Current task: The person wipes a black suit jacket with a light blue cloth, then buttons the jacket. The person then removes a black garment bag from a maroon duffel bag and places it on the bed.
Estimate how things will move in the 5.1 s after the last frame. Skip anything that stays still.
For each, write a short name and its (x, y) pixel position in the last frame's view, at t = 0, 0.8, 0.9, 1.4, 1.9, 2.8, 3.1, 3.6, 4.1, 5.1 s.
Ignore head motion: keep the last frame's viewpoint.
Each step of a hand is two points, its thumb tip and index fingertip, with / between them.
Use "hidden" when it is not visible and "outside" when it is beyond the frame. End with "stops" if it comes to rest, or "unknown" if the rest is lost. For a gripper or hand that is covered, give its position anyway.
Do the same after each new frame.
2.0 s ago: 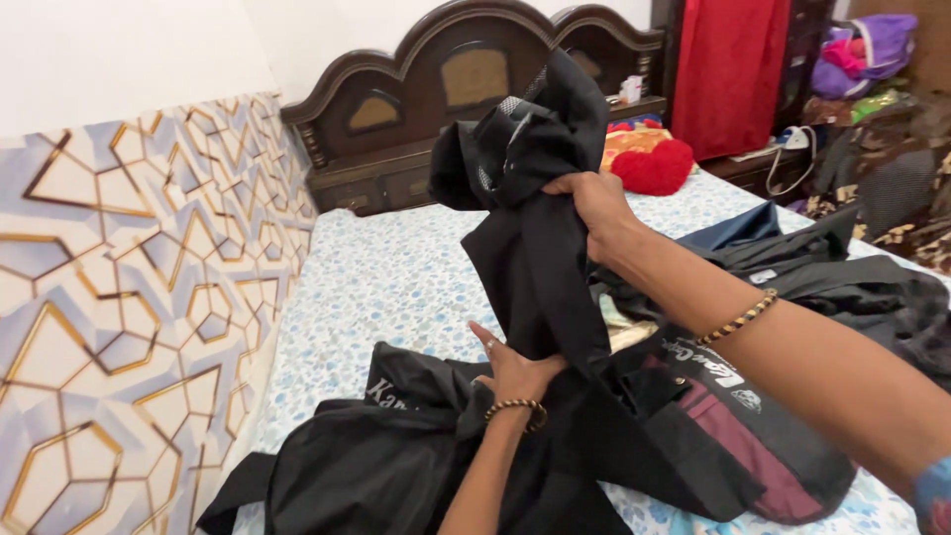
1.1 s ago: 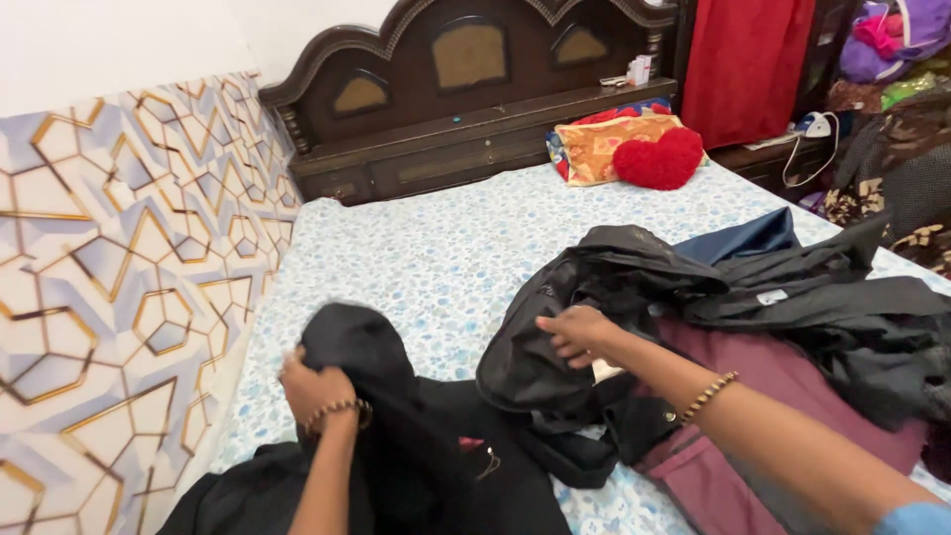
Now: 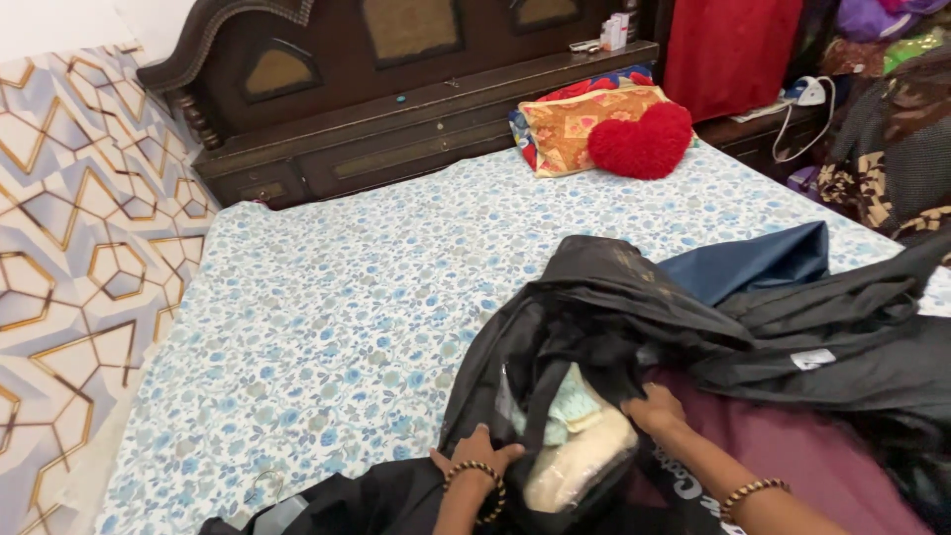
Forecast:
black duffel bag: (587, 364) (864, 264) (862, 280) (819, 308) (863, 333) (863, 333) (818, 290) (812, 245) (826, 225) (806, 290)
maroon garment bag with logo: (780, 468) (780, 468) (780, 468) (780, 468) (780, 468) outside (737, 488) (738, 418) (773, 417) (816, 465)
dark plaid garment: (899, 424) (899, 424) (899, 424) (899, 424) (899, 424) (899, 424) outside outside outside outside
left hand: (521, 446)/(482, 434) (767, 231)/(725, 212) (767, 283)/(719, 259) (671, 377)/(632, 344) outside/(664, 464) outside outside/(802, 463) (793, 457)/(787, 375) (804, 508)/(757, 412) outside
right hand: (622, 400)/(634, 394) (919, 141)/(923, 122) (879, 197)/(881, 169) (765, 310)/(766, 267) (911, 480)/outside outside outside outside (943, 413)/outside outside

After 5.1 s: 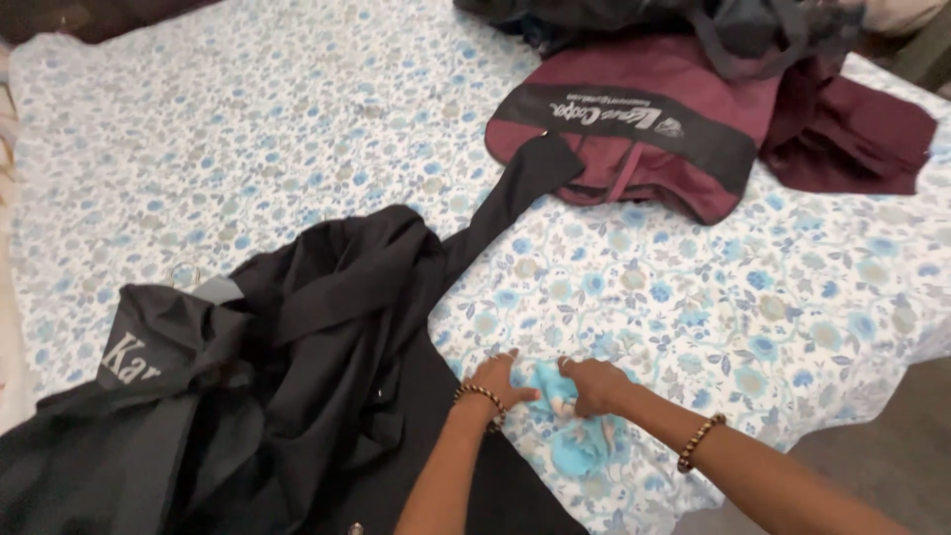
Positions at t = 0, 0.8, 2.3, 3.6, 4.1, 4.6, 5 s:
black trousers: (334, 320) (334, 320) (471, 241) (524, 289) (547, 272) (544, 286) (545, 282)
light blue cloth: (572, 416) (735, 196) stops
left hand: (538, 398)/(512, 349) (457, 272)/(422, 236) (389, 309)/(359, 296) (423, 316)/(371, 316) (432, 306)/(395, 274) (437, 305)/(387, 272) (436, 281)/(366, 271)
right hand: (580, 412)/(569, 370) (602, 209)/(587, 178) (612, 143)/(581, 115) (537, 300)/(547, 280) (719, 213)/(755, 198) (607, 327)/(598, 270) (637, 253)/(657, 242)

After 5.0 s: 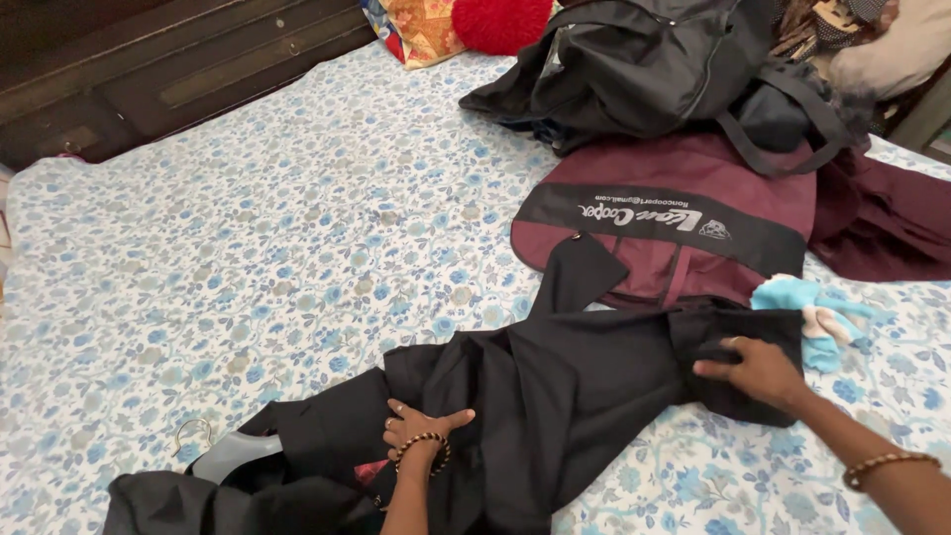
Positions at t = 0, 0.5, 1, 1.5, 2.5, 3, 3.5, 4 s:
black trousers: (587, 386) (583, 382) (499, 413) (550, 409) (524, 406) (528, 405) (602, 391) (634, 405)
left hand: (472, 415)/(388, 404) (431, 402)/(398, 390) outside (278, 451)/(217, 433) (487, 499)/(428, 475) outside/(420, 534) outside/(471, 515) outside
right hand: (705, 369)/(723, 351) (726, 315)/(749, 309) (705, 294)/(725, 288) (775, 260)/(802, 247) (831, 384)/(845, 344) (798, 394)/(816, 358) outside (852, 340)/(868, 318)

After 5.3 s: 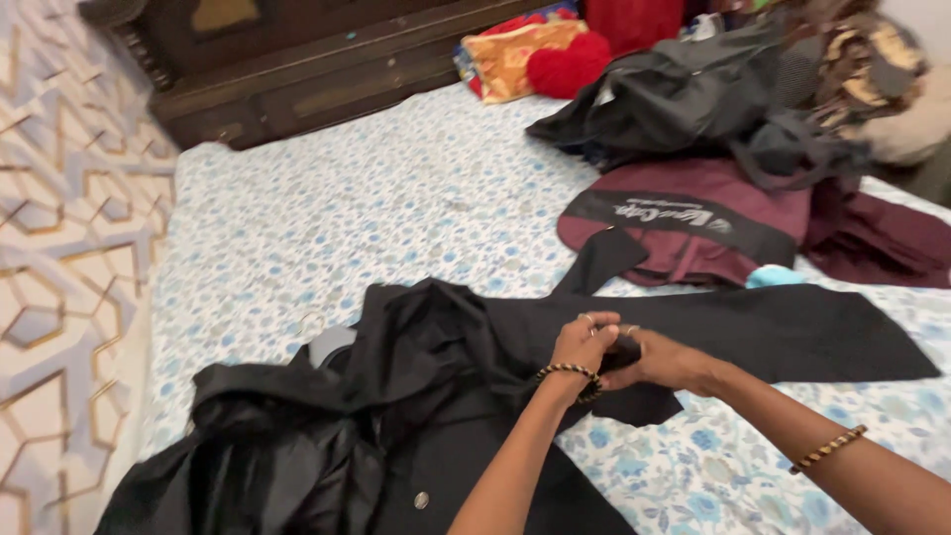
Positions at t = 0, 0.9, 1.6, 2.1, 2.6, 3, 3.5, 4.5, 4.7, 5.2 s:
black trousers: (557, 334) (605, 361) (577, 369) (604, 374) (610, 353) (600, 357) (570, 339) (550, 341) (546, 336) (527, 342)
left hand: (612, 333)/(612, 320) (511, 377)/(484, 351) (572, 379)/(547, 348) (554, 368)/(528, 340) (467, 369)/(433, 348) (399, 403)/(345, 411) (405, 398)/(400, 407) (390, 362)/(376, 365) (397, 348)/(384, 351) (381, 371)/(374, 373)
right hand: (609, 377)/(599, 345) (855, 274)/(862, 274) (830, 403)/(841, 343) (891, 345)/(898, 331) (682, 303)/(681, 284) (529, 338)/(521, 307) (439, 415)/(421, 347) (439, 327)/(450, 334) (424, 347)/(433, 339) (428, 398)/(410, 356)

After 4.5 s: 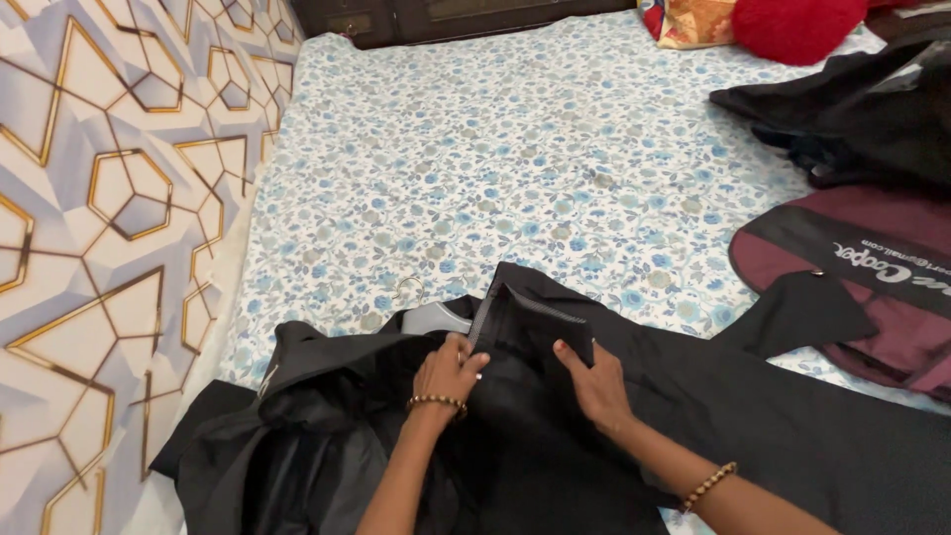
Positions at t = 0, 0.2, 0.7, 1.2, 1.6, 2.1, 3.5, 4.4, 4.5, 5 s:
black trousers: (713, 416) (711, 409) (677, 405) (636, 397) (636, 397) (636, 397) (636, 397) (636, 397) (636, 397) (679, 305)
black garment bag with white lettering: (297, 438) (297, 438) (297, 438) (299, 461) (316, 444) (263, 414) (202, 481) (206, 434) stops
left hand: (483, 358)/(466, 354) (494, 341)/(477, 338) (469, 361)/(460, 358) (375, 426)/(339, 369) (290, 435)/(174, 434) (336, 507)/(224, 421) outside/(144, 494) (439, 442)/(444, 393) (437, 437)/(444, 388) (442, 419)/(446, 384)
right hand: (558, 343)/(565, 348) (535, 365)/(543, 349) (517, 412)/(508, 355) (454, 441)/(461, 367) (391, 472)/(442, 376) (308, 491)/(314, 420) (424, 388)/(428, 367) (517, 444)/(505, 383) (527, 415)/(509, 368) (715, 266)/(734, 267)

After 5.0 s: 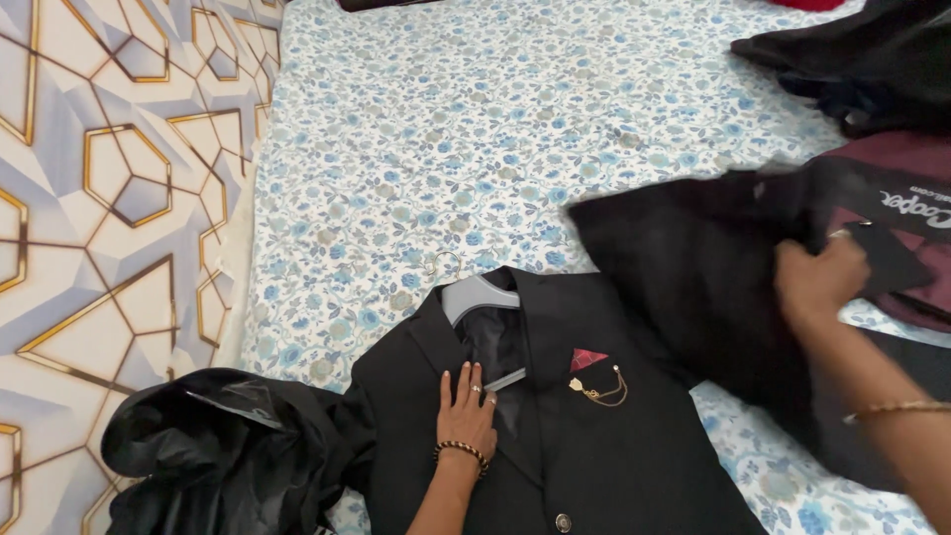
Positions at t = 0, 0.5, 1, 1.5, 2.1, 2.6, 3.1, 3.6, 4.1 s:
black trousers: (750, 297) (786, 348) (783, 360) (808, 373) stops
black suit jacket: (535, 424) (535, 424) (535, 424) (524, 422) (525, 410) (524, 404) (534, 438) (538, 472) (530, 472)
grey plastic hanger: (475, 293) (475, 293) (475, 293) (475, 293) (475, 293) (475, 293) (475, 293) (508, 363) (495, 351)
left hand: (488, 430)/(488, 391) (499, 443)/(497, 401) (489, 453)/(485, 418) (468, 439)/(468, 400) (483, 458)/(481, 429) (494, 439)/(491, 423) (482, 461)/(463, 461) (458, 503)/(438, 481) (452, 509)/(445, 467)
right hand: (789, 252)/(809, 252) (774, 293)/(802, 294) (832, 377)/(890, 391) (561, 420)/(530, 397) (553, 431)/(515, 400) (550, 424)/(530, 407) (593, 460)/(586, 439) (622, 470)/(621, 445) (606, 513)/(598, 466)

